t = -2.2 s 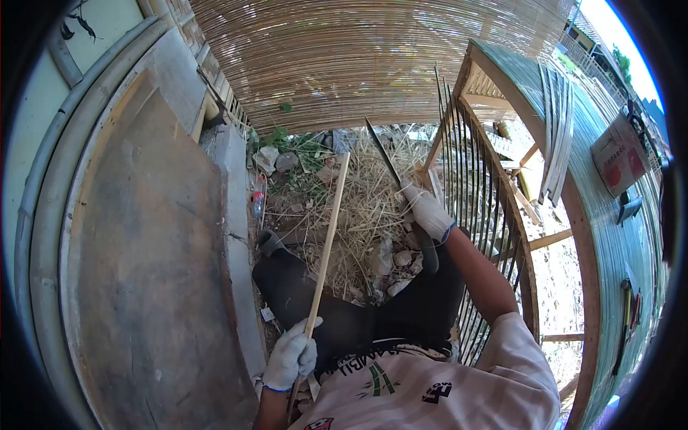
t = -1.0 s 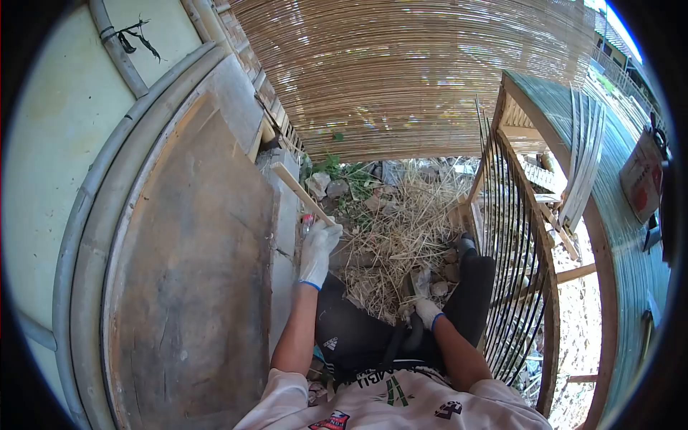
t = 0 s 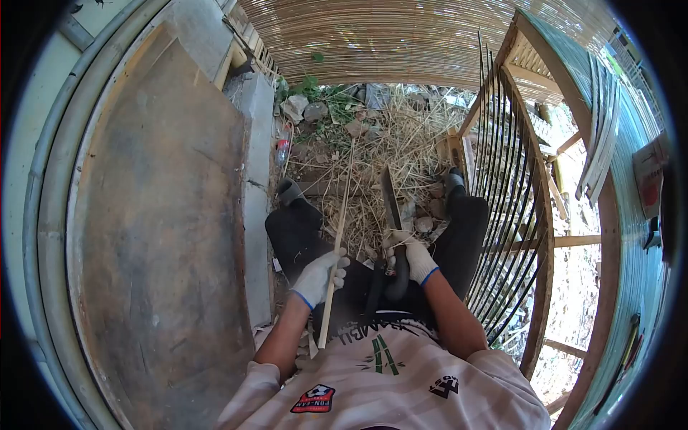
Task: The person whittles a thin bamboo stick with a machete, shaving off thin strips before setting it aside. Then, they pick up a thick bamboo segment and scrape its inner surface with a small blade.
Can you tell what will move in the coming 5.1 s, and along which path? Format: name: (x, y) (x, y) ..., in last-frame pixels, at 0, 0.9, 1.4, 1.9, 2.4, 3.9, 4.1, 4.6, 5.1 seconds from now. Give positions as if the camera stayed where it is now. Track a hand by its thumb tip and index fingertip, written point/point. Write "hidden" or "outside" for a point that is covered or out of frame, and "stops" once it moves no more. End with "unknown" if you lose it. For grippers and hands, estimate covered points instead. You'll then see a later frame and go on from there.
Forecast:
thin bamboo stick: (341, 228) (337, 211) (349, 207) (374, 185) (371, 174) (367, 204) (369, 201) (366, 207) (363, 201)
machete: (393, 215) (374, 190) (351, 210) (372, 191) (341, 201) (370, 174) (348, 234) (354, 202) (346, 225)
left hand: (336, 252)/(342, 251) (338, 237)/(348, 237) (343, 245)/(357, 243) (360, 251)/(372, 254) (358, 255)/(369, 260) (359, 262)/(362, 270) (361, 262)/(366, 268) (360, 263)/(364, 269) (356, 263)/(359, 269)
right hand: (395, 231)/(388, 242) (382, 215)/(384, 220) (379, 240)/(381, 229) (366, 220)/(369, 220) (374, 231)/(388, 217) (400, 200)/(413, 193) (384, 247)/(395, 227) (391, 226)/(399, 212) (384, 237)/(397, 221)

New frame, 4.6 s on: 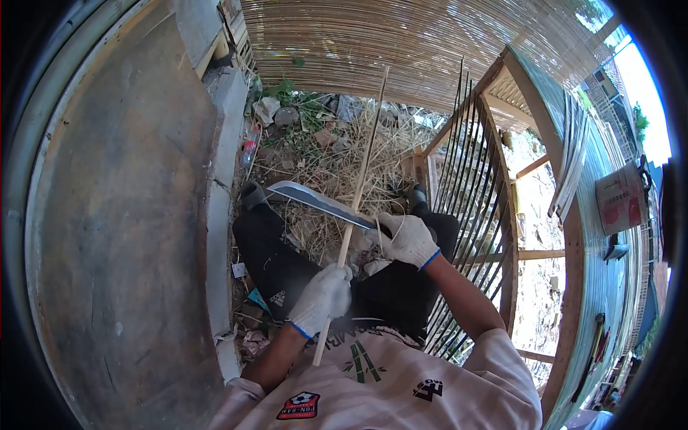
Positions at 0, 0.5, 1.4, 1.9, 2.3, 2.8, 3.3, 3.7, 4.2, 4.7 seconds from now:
thin bamboo stick: (353, 215) (350, 209) (355, 211) (353, 219) (357, 224) (354, 233) (367, 243) (361, 211) (340, 192) (346, 203)
machete: (335, 210) (327, 232) (319, 230) (326, 210) (332, 206) (355, 169) (394, 121) (414, 117) (295, 233) (315, 199)
left hand: (344, 270)/(349, 277) (341, 270)/(344, 277) (339, 279)/(345, 290) (341, 285)/(346, 294) (344, 281)/(348, 292) (337, 297)/(339, 306) (334, 315)/(338, 329) (325, 300)/(339, 307) (322, 268)/(330, 261) (327, 281)/(335, 271)
right hand: (372, 235)/(378, 222) (366, 246)/(377, 231) (368, 256)/(357, 227) (372, 242)/(364, 213) (373, 239)/(368, 213) (385, 198)/(382, 178) (420, 145)/(419, 128) (422, 131)/(429, 115) (348, 257)/(338, 226) (356, 234)/(350, 203)

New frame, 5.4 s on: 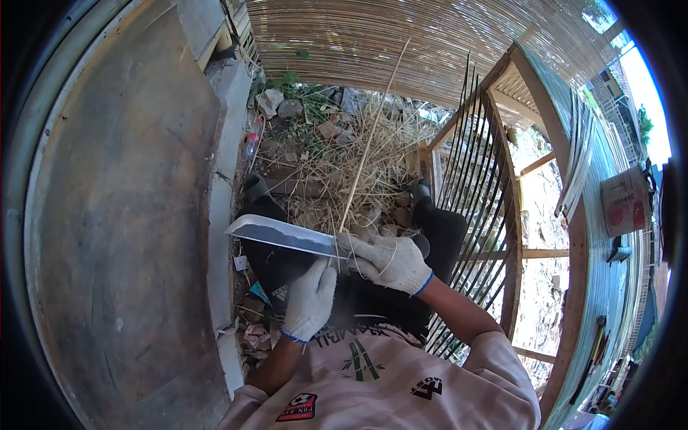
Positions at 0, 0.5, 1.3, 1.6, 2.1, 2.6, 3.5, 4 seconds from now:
thin bamboo stick: (351, 195) (351, 200) (354, 194) (358, 193) (356, 207) (360, 208) (359, 202) (361, 198)
machete: (301, 240) (300, 233) (317, 199) (319, 208) (334, 182) (340, 177) (310, 229) (318, 221)
right hand: (357, 259)/(345, 232) (352, 256)/(341, 227) (361, 233)/(356, 204) (369, 239)/(360, 210) (377, 220)/(372, 195) (381, 216)/(379, 191) (364, 251)/(352, 224) (369, 249)/(364, 221)

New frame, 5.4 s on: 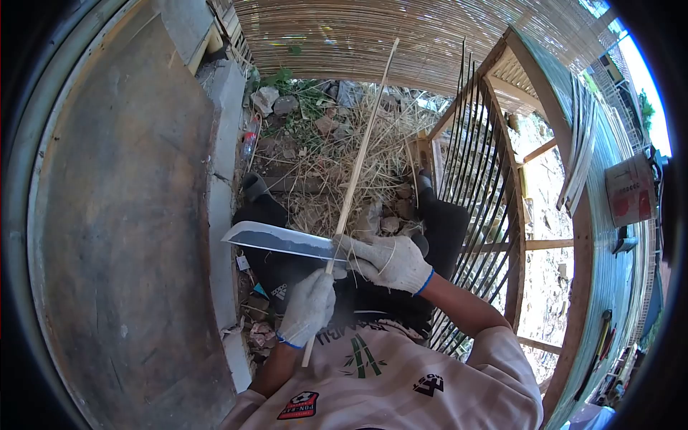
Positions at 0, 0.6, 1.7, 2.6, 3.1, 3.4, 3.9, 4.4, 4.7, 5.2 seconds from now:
thin bamboo stick: (348, 199) (341, 203) (359, 218) (350, 186) (344, 189) (346, 200) (348, 232) (327, 240) (334, 189) (334, 190)
machete: (299, 244) (309, 204) (369, 143) (320, 181) (305, 188) (321, 168) (387, 121) (442, 110) (356, 157) (304, 226)
left hand: (329, 276)/(343, 278) (326, 276)/(339, 276) (328, 296)/(340, 296) (332, 250)/(339, 248) (320, 243)/(321, 243) (318, 266)/(320, 259) (291, 319)/(297, 309) (270, 339)/(271, 327) (312, 261)/(311, 250) (323, 248)/(325, 243)
right hand: (354, 263)/(341, 234) (357, 230)/(351, 201) (392, 181)/(406, 151) (346, 226)/(353, 202) (345, 222)/(342, 192) (359, 205)/(358, 175) (411, 155)/(412, 133) (450, 130)/(455, 121) (379, 200)/(383, 184) (345, 253)/(340, 216)

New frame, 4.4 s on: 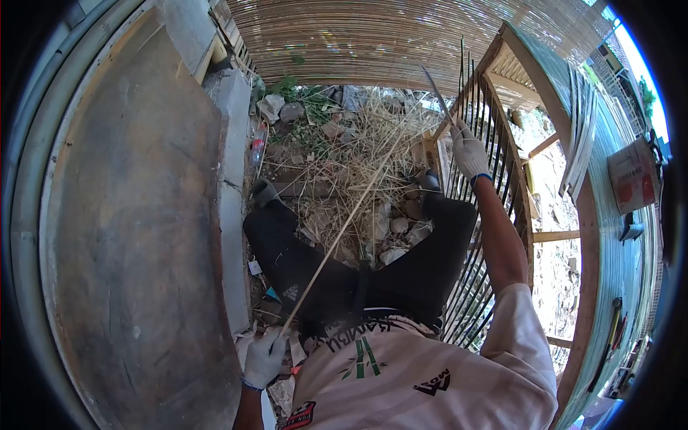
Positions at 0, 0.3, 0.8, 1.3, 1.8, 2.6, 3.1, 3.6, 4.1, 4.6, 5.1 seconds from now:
thin bamboo stick: (338, 240) (343, 188) (342, 189) (340, 190) (338, 195) (353, 219) (344, 226) (360, 230) (342, 208) (347, 190) (353, 211)
machete: (444, 109) (363, 156) (315, 226) (312, 225) (304, 229) (360, 138) (362, 121) (427, 69) (362, 156) (313, 231) (333, 193)
left hand: (283, 338)/(284, 327) (324, 260)/(323, 249) (334, 246)/(336, 242) (332, 241)/(337, 241) (328, 245)/(331, 245) (322, 299)/(329, 285) (306, 319)/(315, 305) (290, 348)/(301, 339) (322, 276)/(331, 268) (337, 244)/(340, 258) (338, 264)/(347, 260)
right hand: (452, 127)/(457, 119) (386, 198)/(390, 182) (355, 251)/(350, 214) (351, 253)/(341, 217) (341, 250)/(333, 220) (390, 167)/(386, 143) (388, 143)/(384, 117) (443, 91)/(444, 78) (384, 185)/(385, 163) (352, 251)/(341, 222) (369, 217)/(362, 188)

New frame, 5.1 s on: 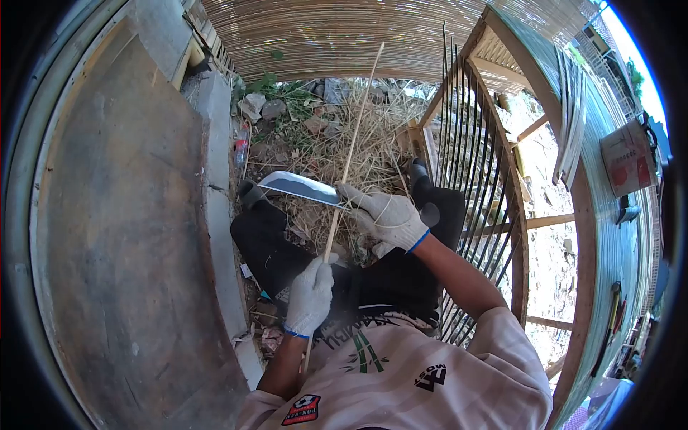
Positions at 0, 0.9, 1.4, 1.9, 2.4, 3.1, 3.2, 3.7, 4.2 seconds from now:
thin bamboo stick: (338, 210) (339, 211) (334, 185) (337, 208) (351, 205) (349, 210) (352, 213) (359, 224) (342, 200)
machete: (316, 192) (371, 117) (297, 227) (319, 187) (333, 184) (328, 191) (337, 176) (393, 121) (305, 243)
left hand: (326, 265)/(336, 260) (324, 275)/(333, 266) (317, 253)/(320, 244) (312, 285)/(315, 271) (325, 285)/(324, 271) (330, 280)/(327, 265) (329, 288)/(327, 273) (314, 316)/(312, 303) (323, 272)/(318, 258)
right hand: (354, 215)/(346, 185) (396, 148)/(402, 116) (340, 248)/(328, 217) (360, 212)/(349, 183) (372, 211)/(364, 180) (365, 220)/(357, 189) (375, 205)/(367, 177) (412, 151)/(411, 129) (347, 258)/(335, 229)

